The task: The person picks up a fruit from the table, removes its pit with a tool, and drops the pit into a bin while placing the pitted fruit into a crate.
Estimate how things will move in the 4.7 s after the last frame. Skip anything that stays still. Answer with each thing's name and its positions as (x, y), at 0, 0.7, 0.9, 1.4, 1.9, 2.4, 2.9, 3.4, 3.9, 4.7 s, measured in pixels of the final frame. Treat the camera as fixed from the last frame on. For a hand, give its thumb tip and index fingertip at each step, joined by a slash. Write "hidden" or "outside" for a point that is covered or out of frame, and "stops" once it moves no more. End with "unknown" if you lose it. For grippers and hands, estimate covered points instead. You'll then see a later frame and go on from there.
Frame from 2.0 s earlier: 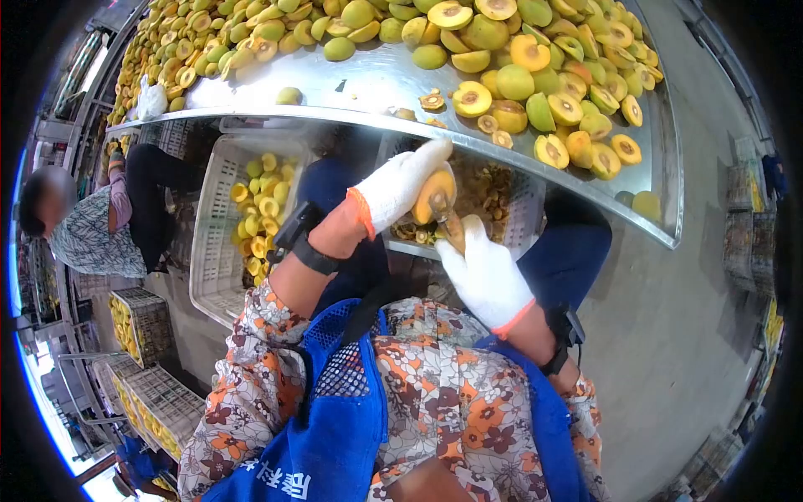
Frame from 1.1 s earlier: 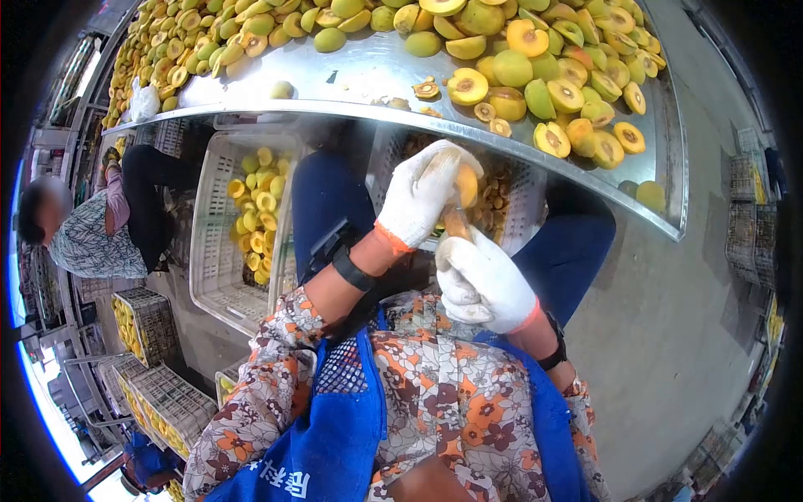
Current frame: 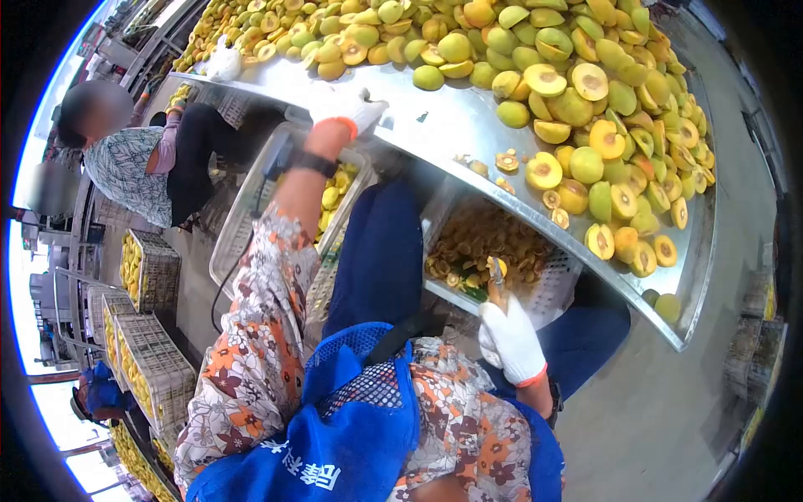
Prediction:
wooden-handled pitting tool: (497, 285) (518, 271) (517, 278) (511, 288) (508, 300) (508, 292) (486, 289) (439, 312) (513, 292) (532, 279)
yellow-green peach half: (403, 138) (505, 237) (505, 249) (512, 262) (514, 269) (515, 261) (499, 263) (501, 282) hidden hidden
yellow peach half: (543, 171) (543, 171) (543, 171) (543, 171) (543, 171) (543, 171) (543, 171) (543, 171) (543, 171) (503, 238)
left hand: (384, 108)/(364, 92) (503, 233)/(525, 209) (501, 247)/(531, 224) (512, 250)/(533, 250) (522, 244)/(526, 259) (516, 237)/(527, 250) (498, 239)/(510, 257) (511, 237)/(523, 280) (422, 157)/(418, 135) (513, 244)/(525, 221)
right hand: (483, 307)/(488, 311) (496, 296)/(507, 286) (495, 303)/(505, 293) (492, 313)/(510, 298) (493, 322)/(482, 317) (499, 313)/(491, 330) (484, 309)/(471, 321) (429, 337)/(431, 346) (504, 314)/(503, 321) (519, 303)/(512, 298)

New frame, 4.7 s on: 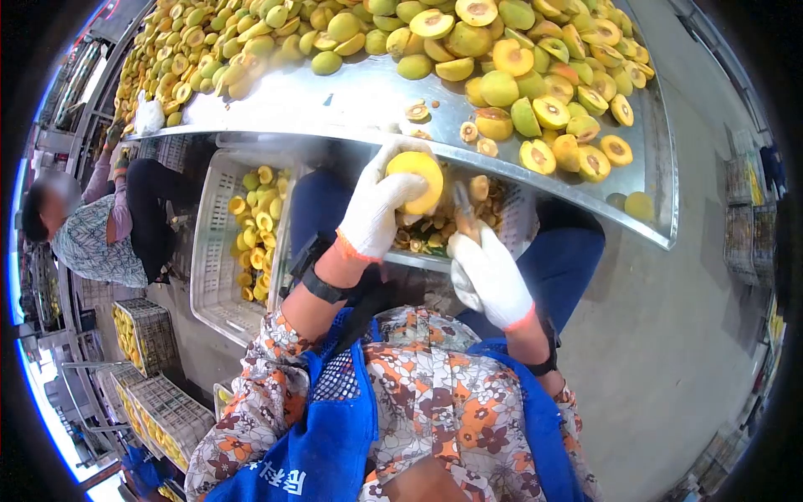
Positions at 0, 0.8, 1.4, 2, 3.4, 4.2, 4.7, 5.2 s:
wooden-handled pitting tool: (464, 213) (442, 241) (450, 229) (449, 254) (424, 226) (455, 222) (454, 228) (473, 216)
yellow peach half: (415, 181) (434, 205) (440, 202) (453, 198) (433, 201) (292, 178) hidden hidden
yellow peach half: (454, 69) (454, 69) (454, 69) (454, 69) (454, 69) (454, 69) (462, 67) (420, 179)
left hand: (420, 181)/(430, 156) (421, 187)/(435, 194) (422, 174)/(445, 186) (442, 188)/(449, 199) (426, 163)/(446, 197) (276, 155)/(284, 155) (462, 81)/(455, 56) (399, 202)/(419, 153)
right hand: (457, 241)/(452, 239) (428, 266)/(445, 246) (433, 260)/(449, 236) (430, 282)/(440, 259) (428, 249)/(418, 269) (446, 248)/(452, 256) (446, 251)/(451, 257) (466, 242)/(459, 250)

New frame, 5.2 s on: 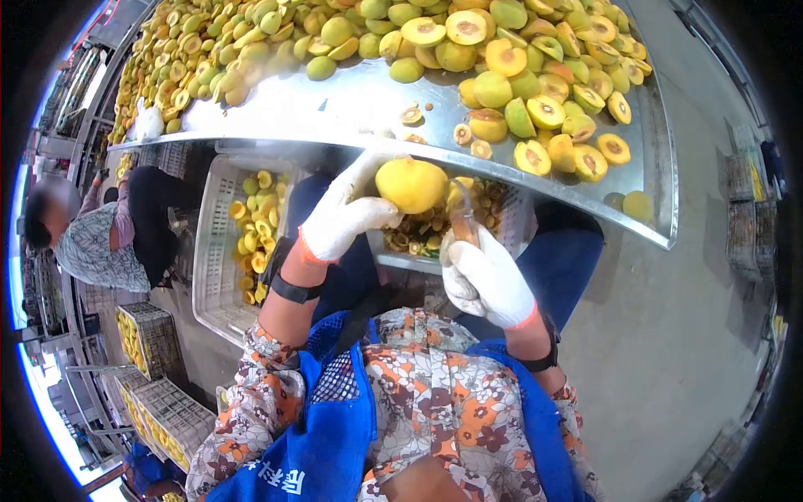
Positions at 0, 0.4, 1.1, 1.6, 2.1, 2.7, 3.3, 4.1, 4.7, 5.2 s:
wooden-handled pitting tool: (463, 221) (429, 238) (424, 249) (432, 253) (431, 240) (438, 251) (449, 243) (435, 256) (418, 251) (444, 244)
yellow peach half: (410, 184) (385, 200) (397, 227) (403, 229) (404, 221) (414, 230) (424, 204) (441, 226) (426, 223) (263, 200)
left hand: (389, 208)/(409, 158) (365, 184)/(407, 162) (383, 179)/(433, 213) (403, 183)/(435, 221) (396, 173)/(439, 211) (414, 180)/(440, 219) (435, 216)/(433, 169) (435, 197)/(449, 213) (411, 191)/(446, 200) (252, 182)/(257, 179)
right hand: (456, 246)/(450, 255) (418, 269)/(428, 255) (418, 278)/(418, 253) (419, 273)/(436, 256) (424, 270)/(423, 254) (424, 279)/(437, 249) (429, 253)/(441, 246) (428, 279)/(428, 291) (423, 274)/(422, 292) (435, 268)/(439, 276)

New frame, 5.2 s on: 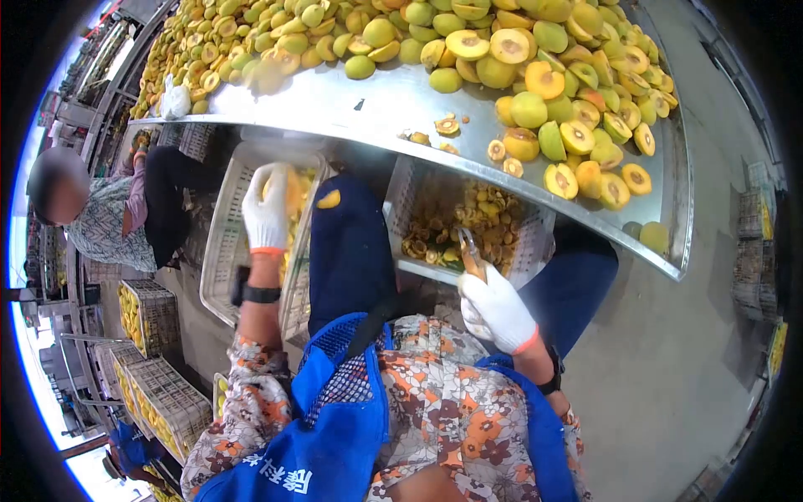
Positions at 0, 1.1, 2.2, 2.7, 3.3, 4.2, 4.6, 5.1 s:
wooden-handled pitting tool: (472, 256) (483, 250) (469, 247) (475, 259) (467, 249) (470, 257) (480, 254) (473, 223)
yellow peach half: (467, 45) (468, 83) (462, 210) (482, 219) (480, 222) hidden hidden hidden
green-skinned peach half: (445, 80) (445, 80) (445, 80) (445, 80) (445, 80) (445, 80) (441, 100) (461, 193)
left hand: (283, 173)/(288, 170) (470, 83)/(450, 68) (451, 199)/(470, 185) (475, 202)/(487, 197) (464, 184)/(494, 195) (423, 98)/(415, 78) (452, 103)/(437, 79) (431, 159)/(462, 161)
right hand: (461, 279)/(463, 287) (469, 273)/(474, 269) (446, 284)/(462, 259) (457, 279)/(459, 268) (470, 269)/(463, 288) (460, 279)/(463, 289) (469, 275)/(470, 287) (461, 263)/(462, 243)

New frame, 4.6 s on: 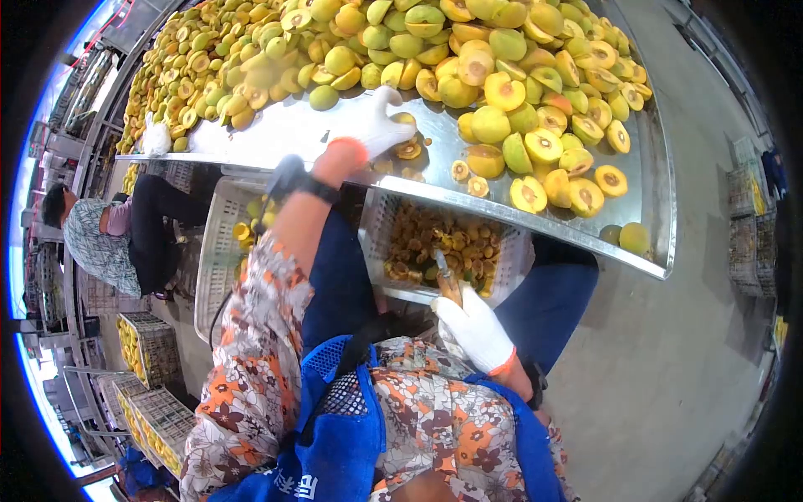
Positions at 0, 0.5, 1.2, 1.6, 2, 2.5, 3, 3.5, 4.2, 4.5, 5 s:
wooden-handled pitting tool: (447, 279) (433, 250) (432, 266) (438, 269) (434, 281) (427, 284) (446, 274) (485, 268) (450, 260) (451, 270) (451, 270)
green-skinned peach half: (401, 124) (416, 223) (416, 235) (422, 240) (438, 247) (427, 253) hidden hidden hidden hidden hidden
yellow-green peach half: (489, 124) (489, 124) (489, 124) (489, 124) (489, 124) (489, 124) (489, 124) (462, 133) (426, 234) (431, 245) (435, 240)
left hand: (411, 127)/(395, 103) (383, 193)/(417, 190) (400, 223)/(416, 208) (410, 197)/(443, 214) (424, 218)/(446, 229) (404, 206)/(444, 236) (370, 154)/(361, 142) (470, 145)/(461, 122) (402, 267)/(423, 184) (412, 270)/(433, 200) (428, 247)/(446, 202)
right hand: (436, 300)/(440, 311) (424, 291)/(423, 271) (420, 299)/(426, 278) (424, 294)/(432, 280) (419, 301)/(416, 298) (422, 308)/(420, 317) (446, 304)/(443, 300) (466, 296)/(482, 283) (435, 288)/(458, 273) (439, 295)/(458, 277) (434, 295)/(453, 279)

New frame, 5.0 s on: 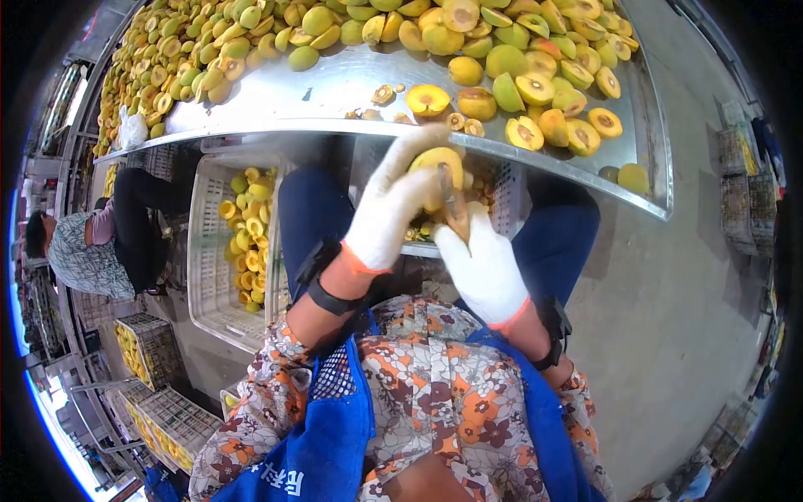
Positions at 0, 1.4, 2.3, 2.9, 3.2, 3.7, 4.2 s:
wooden-handled pitting tool: (454, 208) (429, 211) (463, 219) (437, 213) (434, 222) (439, 222) (447, 224)
orange-yellow peach half: (428, 100) (428, 100) (438, 97) (418, 174) (421, 179) (442, 184) (453, 186)
left hand: (431, 180)/(446, 134) (405, 142)/(449, 161) (439, 108)/(439, 82) (404, 144)/(424, 147) (396, 137)/(428, 160) (421, 145)/(454, 159) (437, 134)/(461, 177)
right hand: (439, 235)/(457, 219) (432, 244)/(432, 258) (453, 242)/(455, 251) (429, 255)/(431, 231) (433, 256)/(426, 235) (425, 244)/(430, 237) (432, 243)/(431, 245)

